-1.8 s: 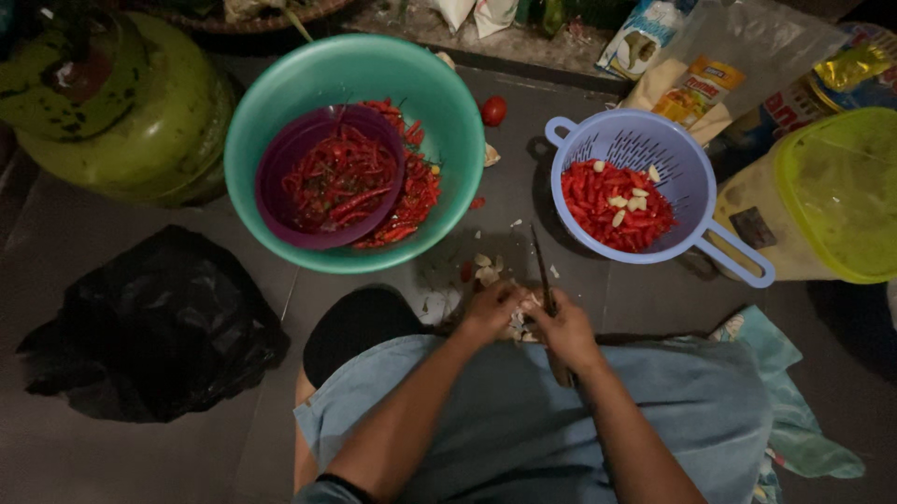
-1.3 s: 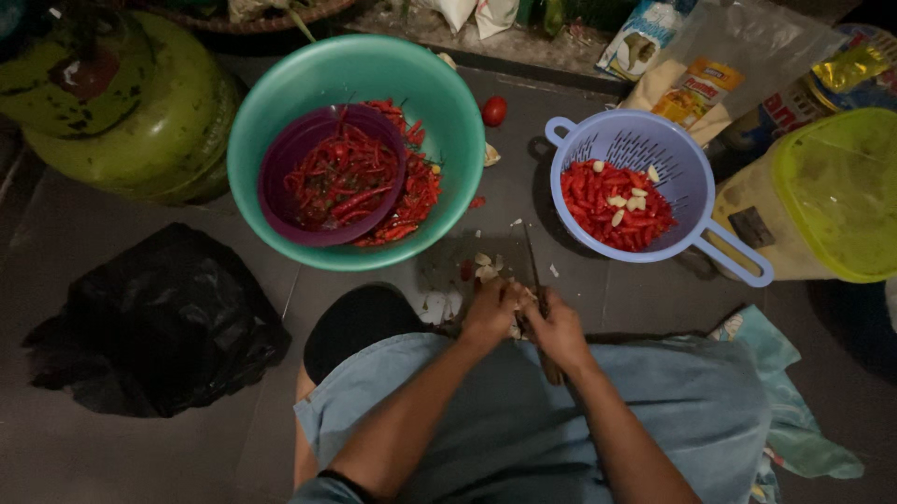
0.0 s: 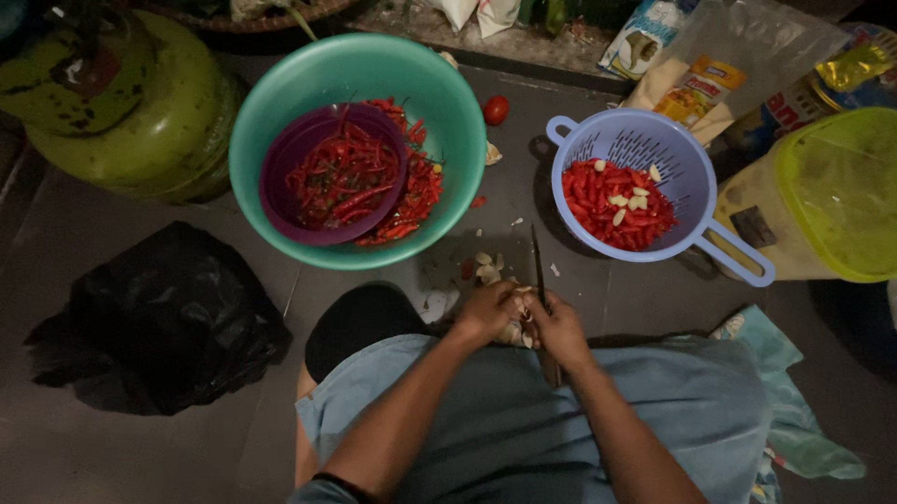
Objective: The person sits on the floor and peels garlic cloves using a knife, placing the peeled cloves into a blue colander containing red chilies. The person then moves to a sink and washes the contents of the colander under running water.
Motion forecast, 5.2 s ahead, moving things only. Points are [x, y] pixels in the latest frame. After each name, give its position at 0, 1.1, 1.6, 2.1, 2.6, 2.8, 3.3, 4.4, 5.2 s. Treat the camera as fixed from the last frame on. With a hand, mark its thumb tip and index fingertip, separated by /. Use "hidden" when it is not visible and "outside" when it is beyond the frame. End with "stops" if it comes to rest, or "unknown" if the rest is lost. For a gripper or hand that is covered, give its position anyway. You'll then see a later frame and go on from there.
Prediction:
wooden-handled knife: [542, 302] [549, 296] [546, 298] [542, 316] [567, 306] [546, 318] [545, 321] [536, 316] [562, 320]
left hand: [521, 295]/[523, 290] [528, 286]/[534, 301] [513, 278]/[516, 285] [516, 284]/[517, 292] [525, 296]/[528, 277] [508, 278]/[521, 273] [507, 283]/[519, 283] [502, 274]/[518, 283] [512, 295]/[517, 272]
right hand: [526, 297]/[521, 303] [534, 296]/[536, 294] [541, 299]/[542, 288] [527, 312]/[531, 284] [564, 289]/[572, 263] [532, 321]/[541, 283] [537, 310]/[542, 284] [541, 307]/[523, 291] [561, 297]/[555, 285]

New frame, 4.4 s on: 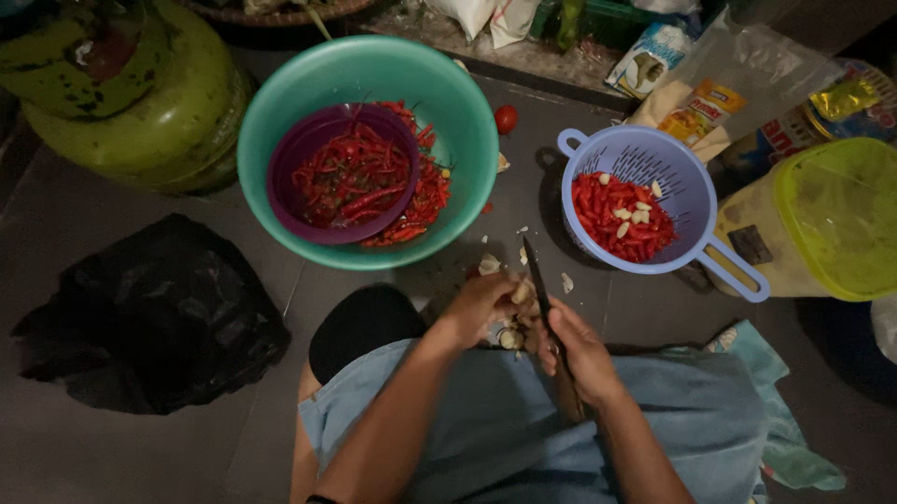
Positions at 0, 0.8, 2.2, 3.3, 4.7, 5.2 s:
wooden-handled knife: [548, 322] [569, 327] [671, 226] [564, 314] [553, 327] [551, 322]
garlic clove: [520, 293] [528, 290] [646, 212] stops
left hand: [514, 279]/[528, 289] [522, 300]/[526, 277] [495, 265]/[500, 265] [522, 290]/[526, 280] [524, 290]/[533, 279] [525, 289]/[533, 281]
right hand: [554, 312]/[534, 296] [570, 304]/[562, 293] [646, 212]/[658, 203] [559, 304]/[556, 296] [554, 319]/[543, 292] [553, 316]/[537, 297]

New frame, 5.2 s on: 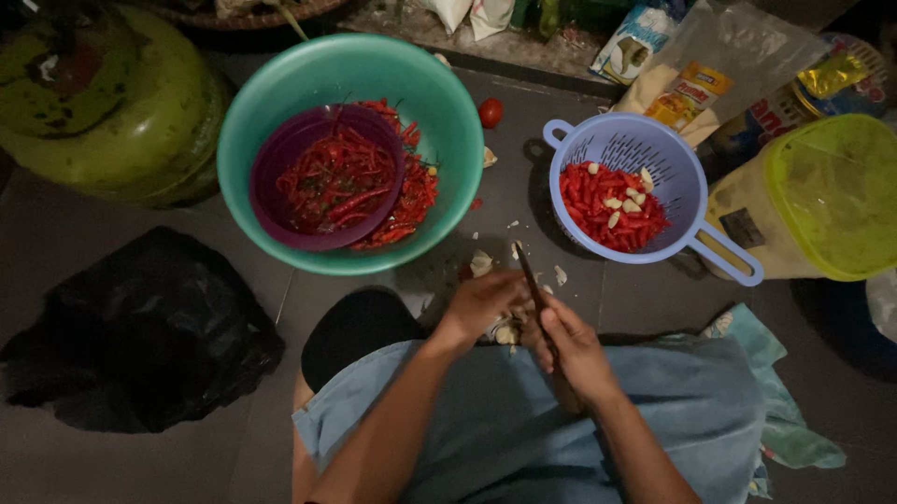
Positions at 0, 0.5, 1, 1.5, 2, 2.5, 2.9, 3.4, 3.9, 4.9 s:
wooden-handled knife: [544, 319] [549, 322] [544, 319] [544, 322] [544, 320] [553, 323] [567, 318] [544, 314] [536, 301] [634, 250]
garlic clove: [526, 291] [524, 284] [520, 294] [524, 286] [522, 290] [530, 296] [530, 302] [520, 287] [526, 292] [630, 218]
left hand: [517, 286]/[525, 277] [516, 283]/[524, 271] [516, 286]/[525, 281] [513, 283]/[518, 269] [516, 286]/[529, 278] [523, 298]/[529, 288] [517, 313]/[520, 292] [518, 295]/[511, 274] [533, 297]/[515, 280] [492, 281]/[484, 267]
right hand: [545, 312]/[529, 294] [539, 330]/[544, 294] [540, 315]/[546, 281] [542, 323]/[539, 295] [545, 319]/[538, 296] [551, 320]/[552, 290] [565, 302]/[565, 293] [549, 302]/[544, 279] [540, 287]/[534, 283] [641, 223]/[618, 233]

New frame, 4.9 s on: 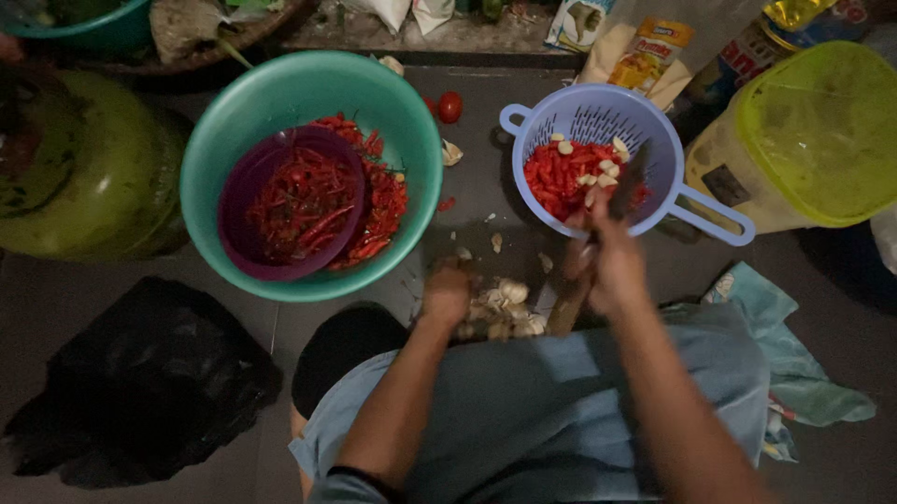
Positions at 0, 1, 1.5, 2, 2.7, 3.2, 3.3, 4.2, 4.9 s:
wooden-handled knife: [603, 231] [520, 317] [549, 308] [511, 322] [546, 319] [530, 327] [533, 324] [547, 323] [525, 305]
garlic clove: [590, 200] [552, 141] stops
left hand: [475, 280]/[466, 266] [481, 288]/[497, 281] [486, 287]/[503, 280] [482, 287]/[496, 266] [490, 296]/[499, 283] [497, 300]/[495, 288] [493, 296]/[492, 285] [491, 298]/[495, 266] [488, 299]/[490, 291]
right hand: [604, 202]/[585, 215] [505, 321]/[505, 282] [542, 285]/[530, 273] [498, 328]/[513, 278] [538, 287]/[528, 265] [530, 305]/[516, 298] [530, 304]/[519, 303] [541, 298]/[537, 274] [515, 307]/[517, 280]

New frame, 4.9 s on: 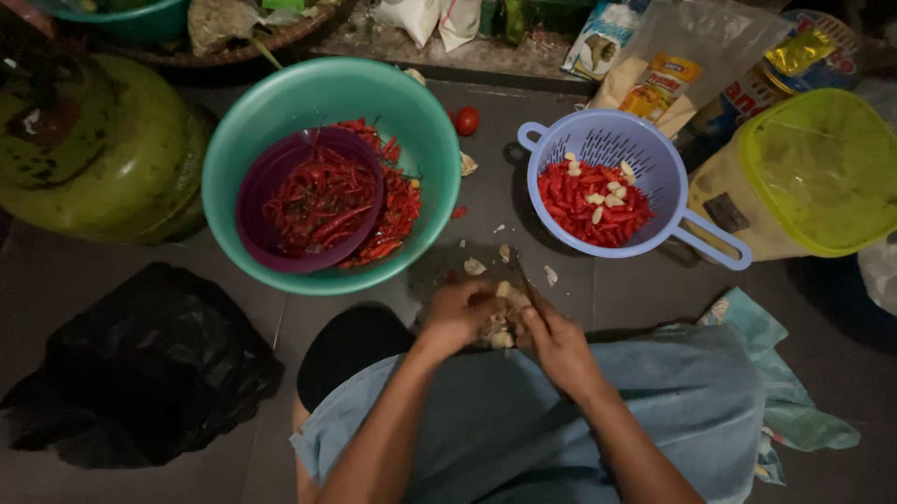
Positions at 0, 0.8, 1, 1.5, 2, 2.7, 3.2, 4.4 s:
wooden-handled knife: [535, 311] [532, 307] [573, 277] [586, 276] [548, 312] [552, 298] [530, 313] [536, 313]
garlic clove: [503, 290] [506, 298] [567, 240] [620, 166] stops
left hand: [500, 302]/[501, 296] [511, 307]/[505, 301] [485, 306]/[484, 290] [503, 335]/[503, 328] [523, 326]/[519, 292] [519, 304]/[522, 291] [499, 291]/[509, 294] [493, 294]/[506, 282]
right hand: [526, 311]/[528, 286] [517, 291]/[518, 286] [554, 273]/[547, 243] [575, 256]/[573, 243] [526, 311]/[528, 322] [531, 306]/[533, 315] [530, 315]/[530, 278] [532, 316]/[533, 287]

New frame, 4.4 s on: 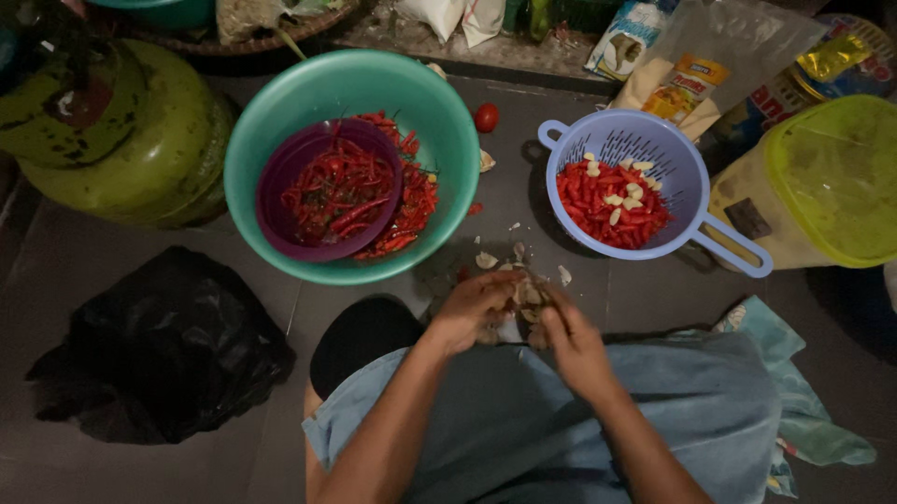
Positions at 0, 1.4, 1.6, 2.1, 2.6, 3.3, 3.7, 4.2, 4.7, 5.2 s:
wooden-handled knife: [549, 311] [525, 310] [525, 304] [527, 313] [538, 323] [567, 317] [571, 316] [633, 290] [525, 312] [542, 314]
garlic clove: [519, 293] [504, 298] [506, 298] [505, 301] [508, 292] [518, 296] [524, 294] [620, 250] [640, 208] [640, 208]
left hand: [507, 290]/[520, 279] [505, 283]/[515, 286] [504, 289]/[506, 296] [507, 284]/[508, 289] [505, 288]/[505, 296] [517, 300]/[523, 286] [513, 297]/[520, 292] [509, 294]/[515, 289] [506, 286]/[521, 271] [510, 285]/[525, 287]
right hand: [545, 313]/[547, 285] [527, 324]/[532, 287] [526, 324]/[527, 289] [524, 328]/[527, 289] [532, 318]/[523, 297] [564, 298]/[560, 279] [546, 304]/[551, 306] [599, 262]/[625, 240] [527, 330]/[535, 285] [539, 315]/[537, 286]

